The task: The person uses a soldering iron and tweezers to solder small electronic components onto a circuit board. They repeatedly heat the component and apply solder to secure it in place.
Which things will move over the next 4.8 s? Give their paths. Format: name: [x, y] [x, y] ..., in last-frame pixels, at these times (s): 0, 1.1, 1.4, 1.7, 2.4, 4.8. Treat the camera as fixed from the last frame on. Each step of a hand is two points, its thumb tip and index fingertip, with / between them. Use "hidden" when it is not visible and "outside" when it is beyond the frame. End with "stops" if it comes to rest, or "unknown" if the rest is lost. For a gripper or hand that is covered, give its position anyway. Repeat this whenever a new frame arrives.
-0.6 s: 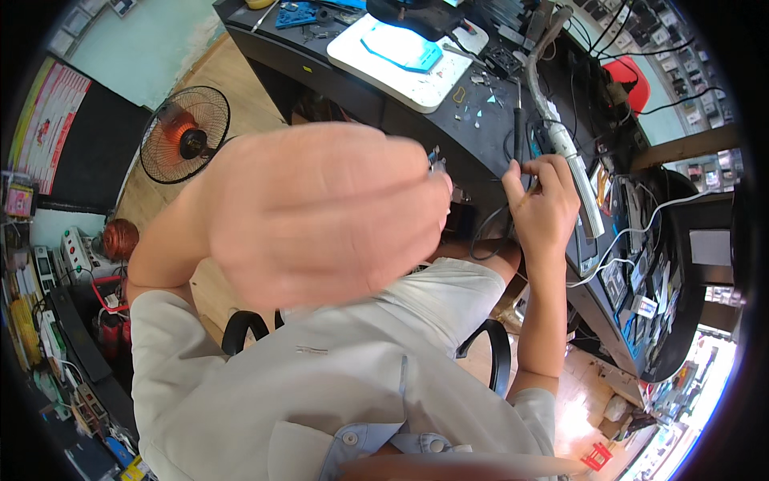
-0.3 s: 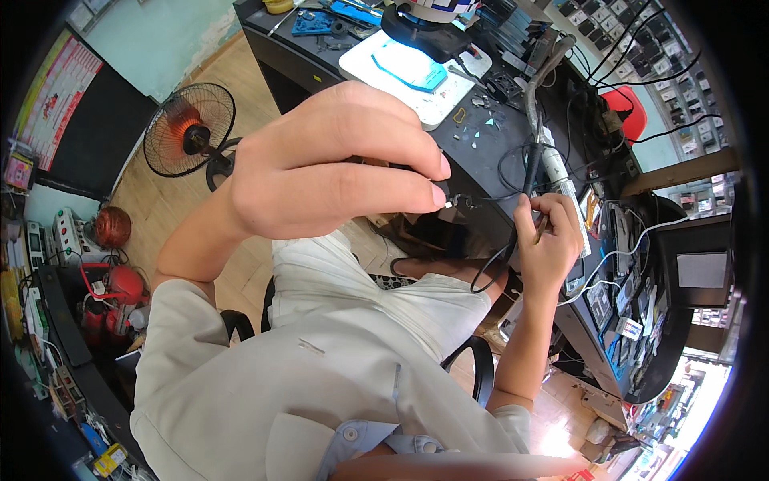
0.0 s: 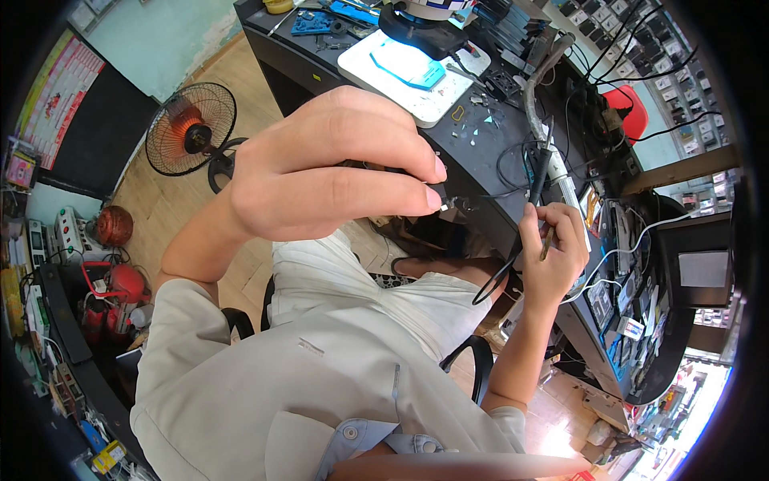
black soldering iron: [538, 183] [635, 147] [643, 180] [636, 179] hidden hidden
small circuit board with wires: [441, 195] [443, 191] [408, 173] [420, 168] [414, 156] [431, 269]
brass tweezers: [547, 243] [644, 167] [653, 184] [645, 182] [647, 163] hidden
left hand: [396, 200]/[420, 189] [416, 184]/[432, 175] [390, 175]/[398, 164] [398, 172]/[411, 161] [395, 158]/[403, 149] [401, 277]/[419, 279]
right hand: [531, 210]/[540, 215] [637, 145]/[640, 169] [644, 169]/[651, 183] [636, 171]/[642, 182] [637, 158]/[645, 177] [616, 463]/[646, 440]

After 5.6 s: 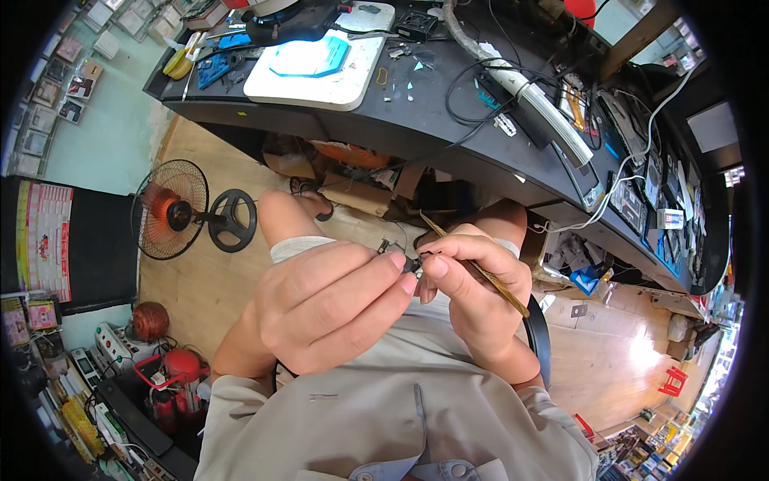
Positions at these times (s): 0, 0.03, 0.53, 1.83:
small circuit board with wires: [406, 261] [406, 261] [405, 248] [409, 246]
brass tweezers: [478, 268] [478, 268] [477, 260] [474, 249]
left hand: [388, 272]/[400, 275] [386, 272]/[400, 274] [382, 265]/[398, 256] unknown
right hand: [425, 274]/[427, 251] [426, 272]/[427, 251] [425, 268]/[428, 242] [428, 256]/[429, 235]

